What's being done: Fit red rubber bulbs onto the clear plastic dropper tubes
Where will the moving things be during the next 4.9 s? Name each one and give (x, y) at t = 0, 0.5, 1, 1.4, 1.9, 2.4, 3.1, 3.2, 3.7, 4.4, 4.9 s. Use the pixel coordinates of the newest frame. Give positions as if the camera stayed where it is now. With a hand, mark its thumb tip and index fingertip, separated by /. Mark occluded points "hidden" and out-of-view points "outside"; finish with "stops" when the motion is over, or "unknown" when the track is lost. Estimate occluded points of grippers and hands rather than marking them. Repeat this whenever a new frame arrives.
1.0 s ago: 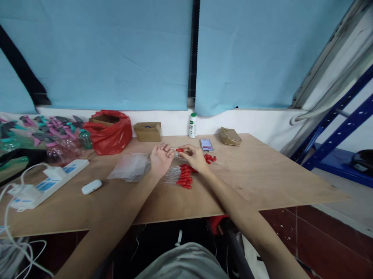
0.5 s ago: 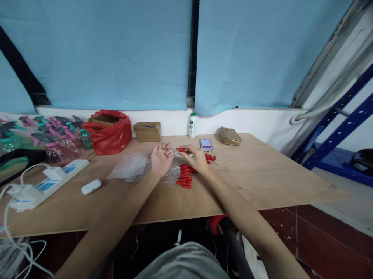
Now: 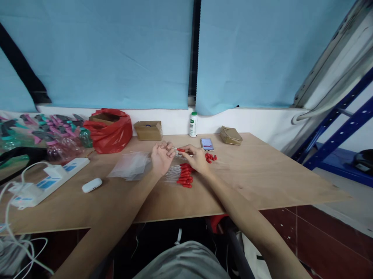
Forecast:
left hand: (160, 142)/(162, 149) (163, 144)/(165, 150) (163, 144)/(164, 149) (160, 140)/(163, 147) (156, 138)/(161, 148) (169, 142)/(171, 153) (168, 143)/(169, 150) (168, 144)/(170, 147) (181, 155)/(181, 157) stops
right hand: (180, 153)/(179, 150) (180, 153)/(179, 152) (181, 152)/(179, 151) (178, 151)/(177, 152) (193, 139)/(192, 141) (182, 152)/(180, 157) (181, 153)/(178, 154) (183, 153)/(180, 153) (184, 155)/(181, 153) (183, 156)/(182, 158) (185, 154)/(182, 155)

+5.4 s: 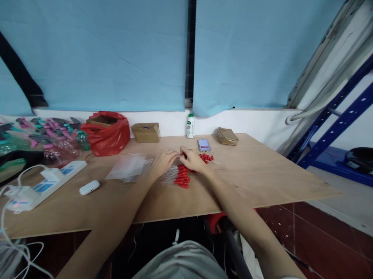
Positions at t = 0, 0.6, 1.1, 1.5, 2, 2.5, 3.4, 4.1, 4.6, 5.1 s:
left hand: (178, 157)/(181, 157) (178, 157)/(179, 157) (179, 157)/(180, 158) (177, 156)/(177, 160) (176, 164)/(176, 165) (176, 161)/(176, 163) (176, 159)/(176, 161) (179, 158)/(181, 157) stops
right hand: (182, 157)/(180, 157) (183, 156)/(180, 155) (183, 156)/(183, 157) (181, 154)/(182, 156) (184, 154)/(185, 158) (192, 159)/(192, 159) (192, 162)/(193, 160) (183, 156)/(182, 156) unknown

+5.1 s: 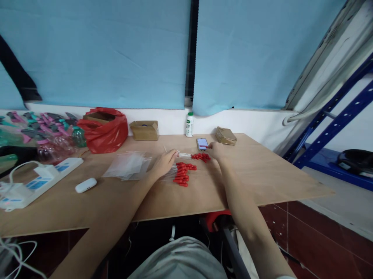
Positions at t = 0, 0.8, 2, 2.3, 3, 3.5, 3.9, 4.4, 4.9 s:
left hand: (176, 154)/(179, 157) (176, 152)/(180, 154) (177, 155)/(181, 155) (177, 156)/(179, 158) (164, 141)/(172, 145) (159, 140)/(164, 148) (155, 141)/(158, 149) (157, 143)/(159, 150) (157, 144)/(159, 150)

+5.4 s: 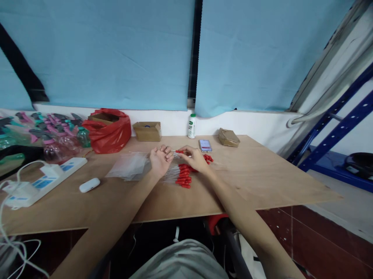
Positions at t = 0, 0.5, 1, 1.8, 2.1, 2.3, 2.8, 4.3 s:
left hand: (159, 146)/(162, 151) (158, 145)/(161, 151) (159, 145)/(162, 152) (162, 146)/(163, 152) (164, 147)/(164, 153) (164, 148)/(164, 153) (163, 146)/(164, 152) (168, 153)/(170, 154)
right hand: (179, 154)/(178, 153) (179, 155)/(179, 153) (179, 155)/(179, 154) (179, 154)/(179, 154) (180, 155)/(178, 154) (180, 156)/(177, 154) (182, 151)/(181, 152) (194, 158)/(195, 158)

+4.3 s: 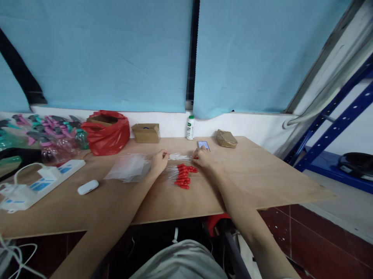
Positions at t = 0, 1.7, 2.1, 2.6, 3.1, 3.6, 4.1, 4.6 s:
red rubber bulb: hidden hidden hidden hidden (190, 151) (183, 150) stops
left hand: (167, 154)/(169, 155) (178, 157)/(180, 156) stops

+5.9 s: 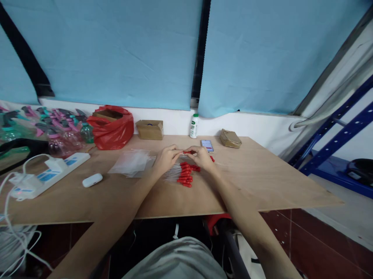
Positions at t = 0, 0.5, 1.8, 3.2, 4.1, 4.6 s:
left hand: (181, 154)/(185, 153) (176, 145)/(179, 145) (163, 139)/(167, 148) (163, 139)/(168, 148) (166, 147)/(170, 151) (171, 150)/(174, 154)
right hand: (185, 154)/(183, 153) (189, 149)/(187, 148) (183, 152)/(183, 154) (182, 152)/(182, 153) (189, 160)/(186, 160) (193, 151)/(192, 154)

